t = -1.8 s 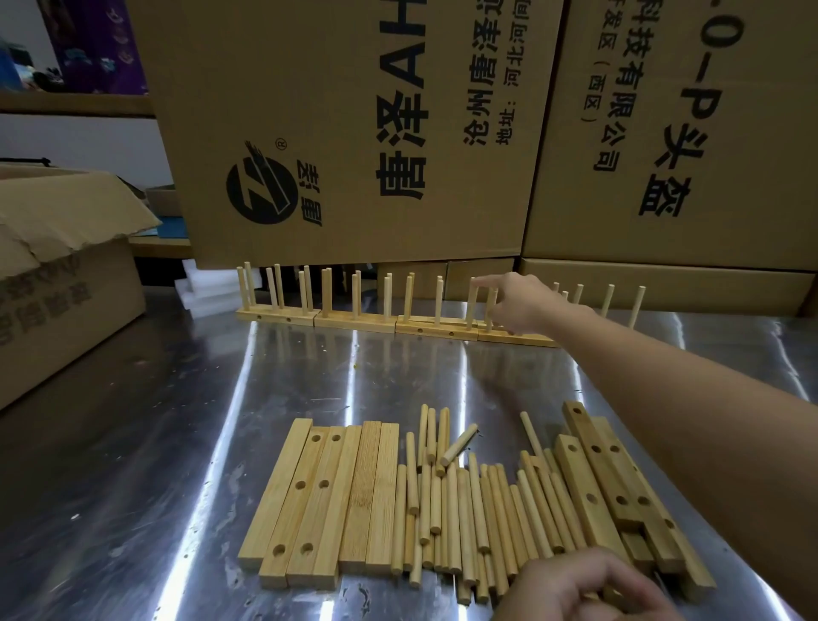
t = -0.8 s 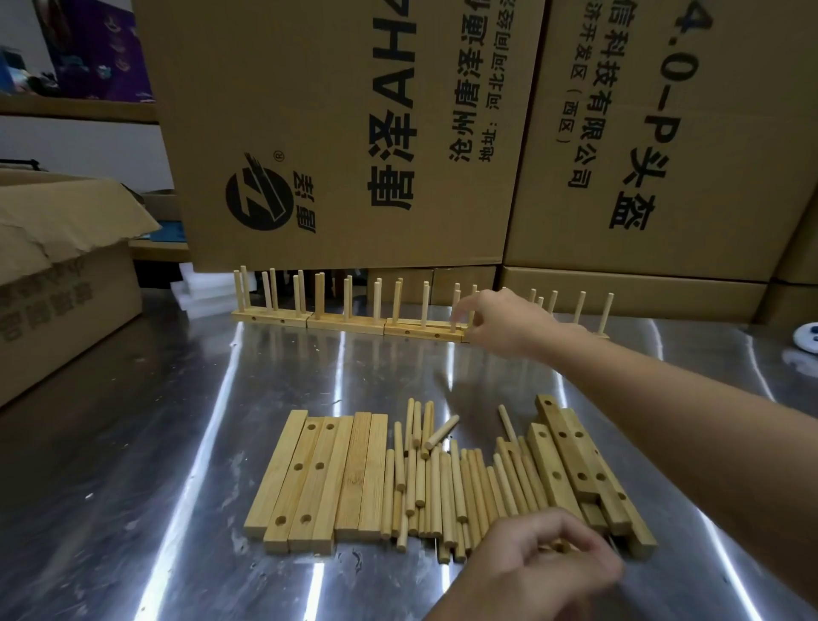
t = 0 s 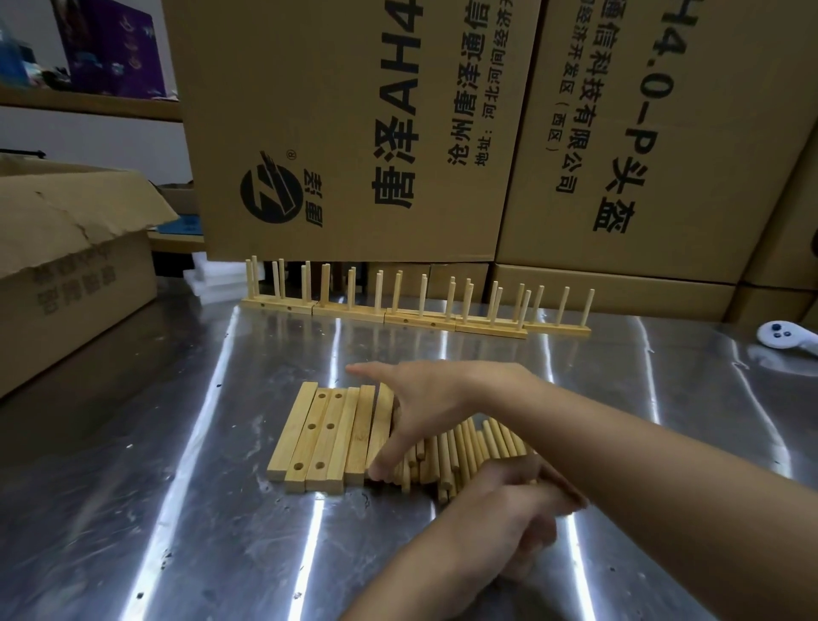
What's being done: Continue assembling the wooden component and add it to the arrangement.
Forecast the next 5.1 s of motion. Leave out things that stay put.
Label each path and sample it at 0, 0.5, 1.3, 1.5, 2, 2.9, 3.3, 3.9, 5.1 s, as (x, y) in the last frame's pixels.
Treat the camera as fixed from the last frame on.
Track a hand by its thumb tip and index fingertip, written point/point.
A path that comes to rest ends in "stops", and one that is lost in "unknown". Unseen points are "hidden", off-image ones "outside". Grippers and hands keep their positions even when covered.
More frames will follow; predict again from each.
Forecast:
wooden bar with holes: hidden hidden (382, 386) (380, 385) (391, 391) (393, 397) (380, 405) (385, 389) (439, 439)
light wooden dowel: hidden hidden hidden hidden (476, 393) (468, 387) (448, 387) (449, 378) (486, 396)

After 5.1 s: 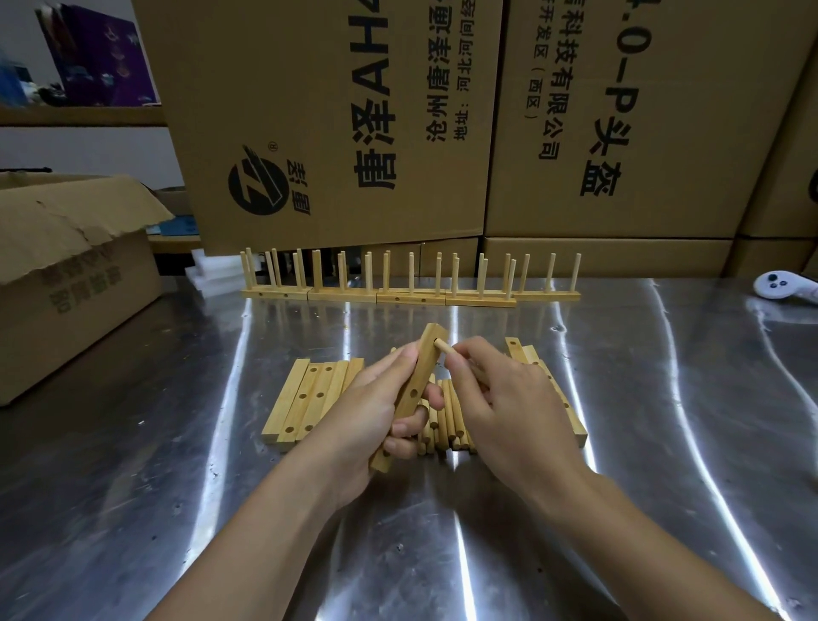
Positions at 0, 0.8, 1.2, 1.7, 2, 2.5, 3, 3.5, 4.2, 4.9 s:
wooden bar with holes: (410, 394) (420, 381) (423, 370) (375, 381) (373, 379) (385, 386) (389, 389) (401, 388) (416, 382) (420, 370)
light wooden dowel: (450, 352) (455, 359) (459, 350) (412, 313) (407, 312) (421, 319) (401, 307) (439, 317) (475, 343) (479, 350)
darker wooden dowel: hidden hidden hidden hidden hidden (438, 359) (417, 382) (444, 397) (459, 402) (446, 392)
left hand: (417, 345)/(447, 345) (449, 385)/(458, 333) (439, 362)/(445, 318) (378, 341)/(390, 332) (372, 341)/(380, 330) (403, 354)/(407, 350) (388, 343)/(416, 350) (400, 347)/(436, 347) (393, 338)/(438, 337) (403, 343)/(448, 356)
right hand: (453, 352)/(448, 372) (459, 350)/(448, 387) (465, 326)/(439, 365) (428, 456)/(430, 389) (434, 406)/(431, 390) (482, 340)/(454, 346) (420, 385)/(414, 399) (418, 389)/(425, 393) (427, 387)/(420, 407) (431, 386)/(415, 417)

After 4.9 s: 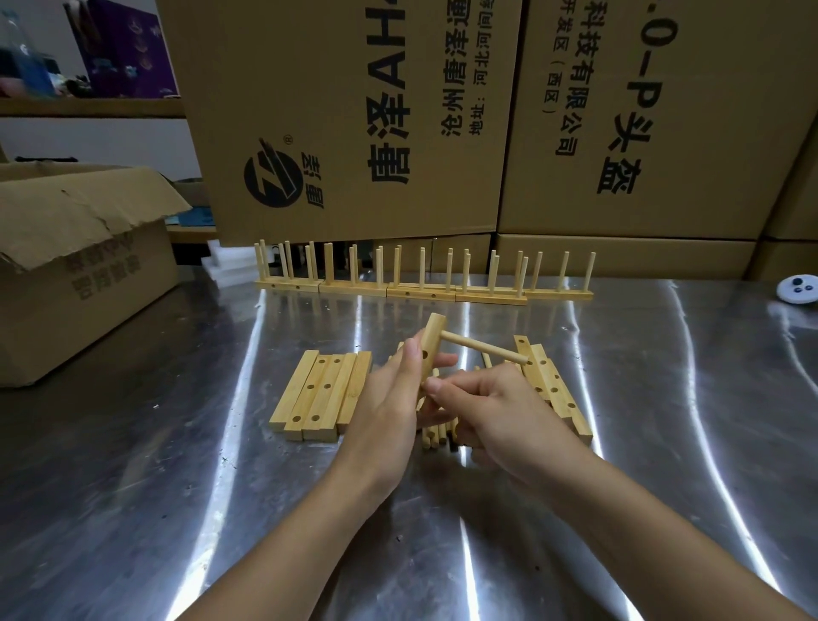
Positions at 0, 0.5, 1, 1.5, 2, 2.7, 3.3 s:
wooden bar with holes: (426, 365) (418, 377) (394, 399) (386, 386) (427, 407) (459, 430) (445, 436)
light wooden dowel: (484, 347) (481, 334) (445, 343) (421, 318) (454, 331) (481, 344) (446, 360)
darker wooden dowel: (450, 387) (441, 380) (419, 395) (436, 372) (475, 386) (478, 414) (459, 424)
left hand: (409, 338)/(454, 352) (424, 342)/(437, 326) (387, 330)/(431, 349) (357, 320)/(402, 332) (397, 337)/(436, 352) (423, 357)/(484, 371) (405, 361)/(459, 381)
right hand: (436, 381)/(419, 412) (437, 375)/(434, 388) (422, 392)/(415, 396) (487, 345)/(452, 348) (495, 324)/(502, 353) (510, 308)/(532, 363) (474, 319)/(502, 356)

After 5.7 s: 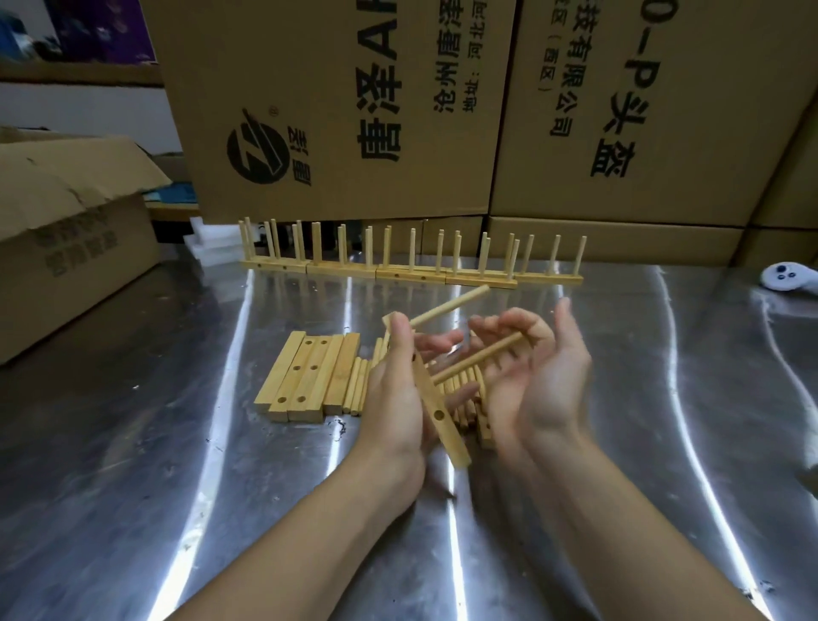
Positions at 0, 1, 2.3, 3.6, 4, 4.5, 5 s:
wooden bar with holes: (428, 393) (359, 374) (350, 370) (349, 369) (338, 371) (337, 369) (370, 378)
light wooden dowel: (449, 306) (381, 294) (359, 291) (371, 293) (343, 293) (344, 290) (389, 286)
darker wooden dowel: (477, 357) (404, 346) (390, 334) (399, 341) (376, 331) (376, 328) (422, 339)
light wooden dowel: hidden hidden (417, 372) (419, 386) (413, 380) (409, 381) (407, 430)
left hand: (405, 315)/(466, 356) (329, 292)/(365, 347) (300, 303)/(353, 345) (310, 296)/(359, 347) (293, 306)/(339, 349) (292, 304)/(338, 349) (326, 300)/(374, 358)
right hand: (559, 304)/(508, 325) (452, 421)/(446, 390) (463, 336)/(432, 345) (466, 354)/(437, 354) (464, 349)/(432, 351) (454, 347)/(423, 360) (411, 344)/(455, 394)

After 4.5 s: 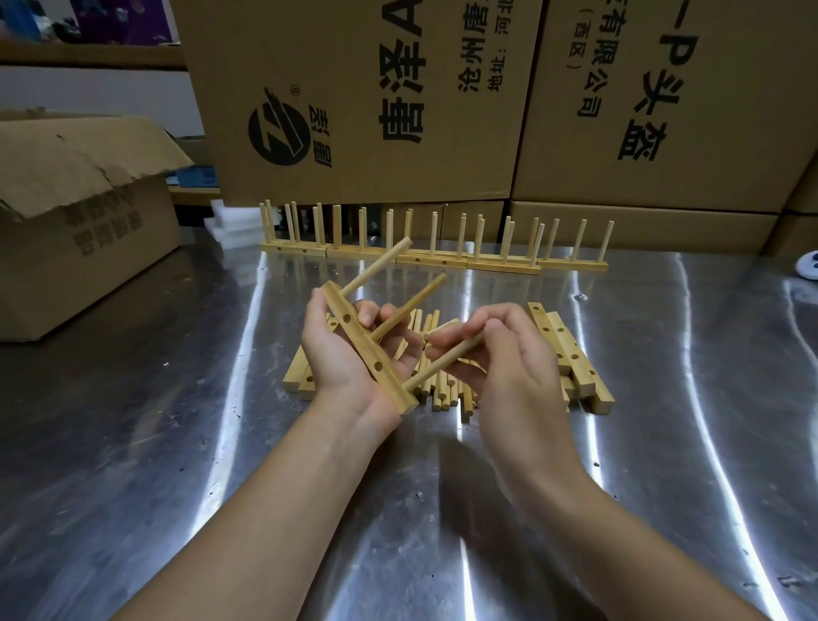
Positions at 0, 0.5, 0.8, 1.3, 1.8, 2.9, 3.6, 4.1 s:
wooden bar with holes: (368, 348) (405, 356) (417, 371) (400, 371) (401, 366) (382, 347) (386, 340) (387, 349)
light wooden dowel: (376, 268) (426, 263) (430, 277) (407, 282) (399, 269) (404, 261) (424, 260) (412, 269)
darker wooden dowel: (408, 307) (458, 317) (463, 320) (440, 320) (428, 312) (428, 308) (445, 315) (439, 319)
light wooden dowel: (445, 360) (449, 406) (457, 415) (488, 358) hidden (460, 377) (466, 384) (448, 390)
left hand: (323, 282)/(370, 327) (360, 277)/(410, 336) (370, 289)/(416, 349) (351, 296)/(413, 337) (348, 290)/(398, 337) (347, 273)/(387, 331) (350, 256)/(390, 320) (343, 269)/(392, 329)
right hand: (491, 326)/(461, 338) (451, 321)/(503, 370) (453, 332)/(526, 367) (430, 336)/(487, 375) (522, 267)/(541, 311) (426, 383)/(435, 392) (432, 401)/(433, 406) (435, 372)/(441, 373)

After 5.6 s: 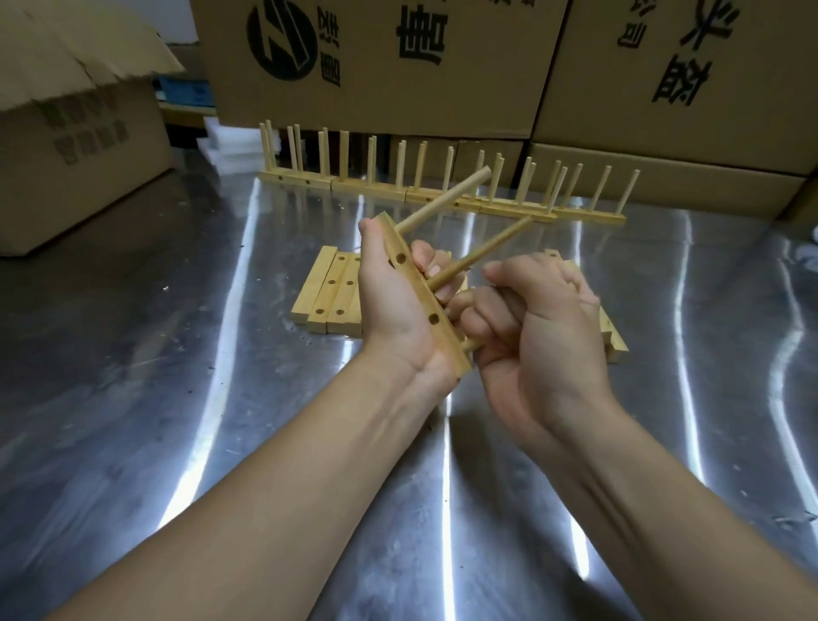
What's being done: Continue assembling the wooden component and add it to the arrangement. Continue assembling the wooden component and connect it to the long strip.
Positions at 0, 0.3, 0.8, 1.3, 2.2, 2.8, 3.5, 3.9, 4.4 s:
wooden bar with holes: (422, 296) (423, 307) (411, 314) (400, 298) (511, 228) hidden hidden hidden (568, 218)
light wooden dowel: (444, 200) (422, 212) (391, 207) (404, 200) (503, 145) hidden hidden hidden (575, 193)
darker wooden dowel: (479, 252) (460, 260) (434, 255) (443, 253) (552, 173) hidden hidden hidden (609, 182)
light wooden dowel: (476, 343) (504, 314) (457, 327) (449, 336) (604, 215) hidden hidden hidden (638, 185)
left hand: (364, 218)/(420, 273) (355, 211)/(411, 278) (324, 216)/(384, 279) (334, 199)/(388, 269) (437, 222)/(472, 234) unknown
right hand: (477, 275)/(550, 306) (532, 242)/(549, 272) (488, 223)/(511, 248) (471, 269)/(523, 280) (555, 252)/(557, 241) unknown

